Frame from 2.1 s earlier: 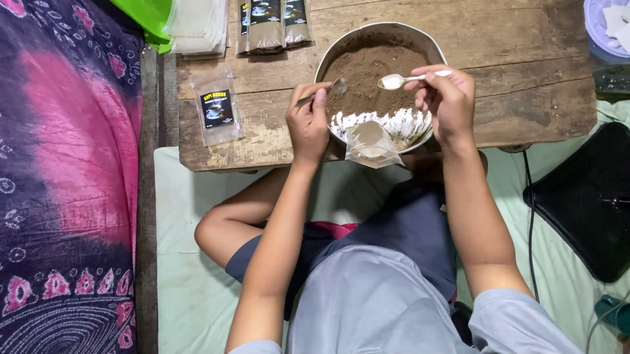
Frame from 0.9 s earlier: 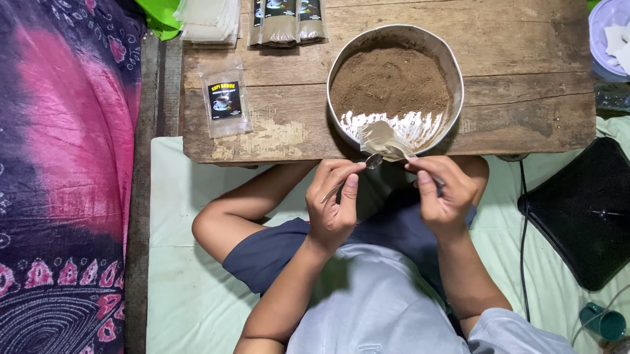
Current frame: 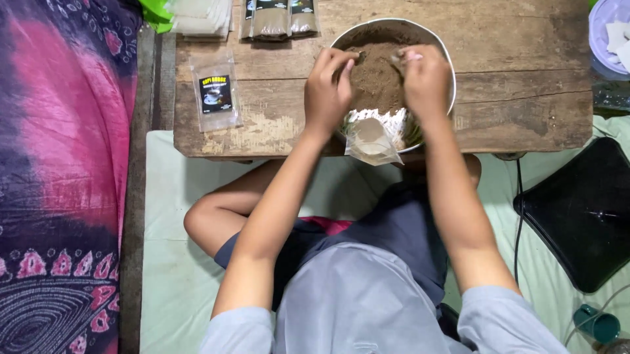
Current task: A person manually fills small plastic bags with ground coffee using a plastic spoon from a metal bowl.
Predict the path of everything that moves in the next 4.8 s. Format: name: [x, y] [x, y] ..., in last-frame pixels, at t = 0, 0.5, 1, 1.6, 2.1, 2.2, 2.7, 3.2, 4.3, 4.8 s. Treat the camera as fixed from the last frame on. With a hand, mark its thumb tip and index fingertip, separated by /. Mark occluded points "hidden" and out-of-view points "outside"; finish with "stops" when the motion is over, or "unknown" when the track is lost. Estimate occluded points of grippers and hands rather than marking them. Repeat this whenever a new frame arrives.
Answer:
white plastic spoon: [407, 57] [392, 64] [391, 69] [400, 43] [394, 49] [395, 49] [411, 50] [397, 55] [403, 51] [398, 55]
small metal spoon: [349, 59] [353, 64] [358, 68] [363, 72] [361, 70] [361, 72] [362, 71] [360, 71] [362, 72] [367, 73]
left hand: [350, 65]/[358, 57] [352, 66]/[356, 61] [359, 69]/[359, 67] [355, 82]/[363, 66] [353, 83]/[364, 70] [353, 84]/[364, 69] [351, 82]/[363, 68] [349, 88]/[361, 67] [353, 85]/[365, 70] [358, 86]/[369, 71]
right hand: [416, 52]/[406, 54] [397, 60]/[389, 64] [398, 62]/[389, 66] [406, 39]/[398, 42] [400, 43]/[392, 48] [400, 44]/[393, 49] [418, 40]/[411, 50] [403, 48]/[396, 59] [409, 44]/[400, 55] [404, 46]/[394, 56]

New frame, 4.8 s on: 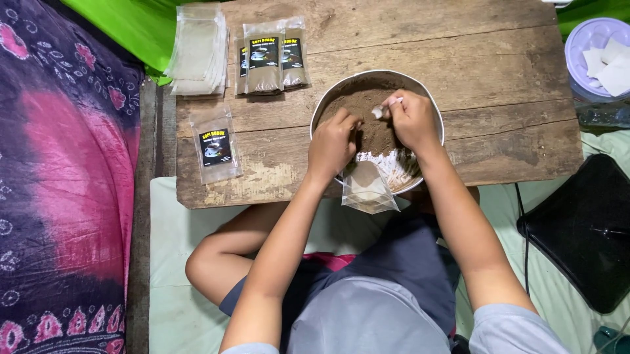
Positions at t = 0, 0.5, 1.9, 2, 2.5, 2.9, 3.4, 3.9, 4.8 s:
white plastic spoon: [386, 107] [382, 112] [407, 95] [421, 97] [430, 162] [411, 205] [404, 214] [385, 209] [403, 123]
small metal spoon: [357, 125] [355, 124] [342, 111] [335, 115] [342, 182] [345, 225] [346, 219] [345, 213] [354, 124]
left hand: [350, 137]/[359, 123] [352, 126]/[355, 122] [344, 111]/[353, 109] [334, 113]/[345, 110] [336, 185]/[349, 177] [337, 234]/[350, 227] [341, 226]/[352, 219] [339, 222]/[351, 215] [353, 121]/[357, 120]
right hand: [391, 100]/[382, 108] [386, 105]/[379, 114] [426, 83]/[410, 89] [442, 83]/[425, 88] [446, 158]/[429, 153] [436, 202]/[419, 198] [412, 213]/[402, 212] [395, 222]/[384, 217] [413, 117]/[406, 121]

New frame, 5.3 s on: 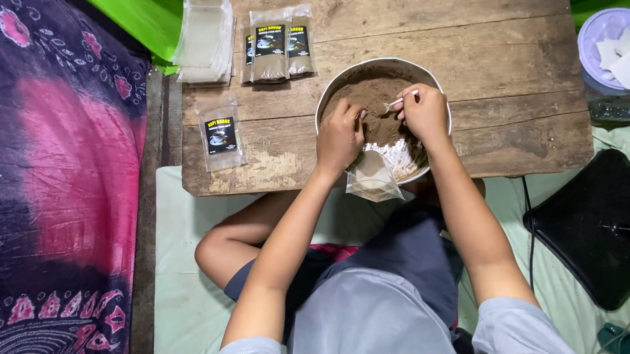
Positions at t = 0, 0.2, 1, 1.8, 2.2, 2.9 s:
small metal spoon: [362, 115] [363, 115] [365, 113] [355, 106] [328, 131] [306, 137]
left hand: [361, 114]/[364, 112] [364, 115]/[366, 113] [362, 124]/[366, 115] [353, 108]/[360, 103] [325, 129]/[335, 124] [306, 132]/[313, 128]
right hand: [407, 94]/[397, 99] [404, 92]/[394, 97] [397, 94]/[389, 100] stops

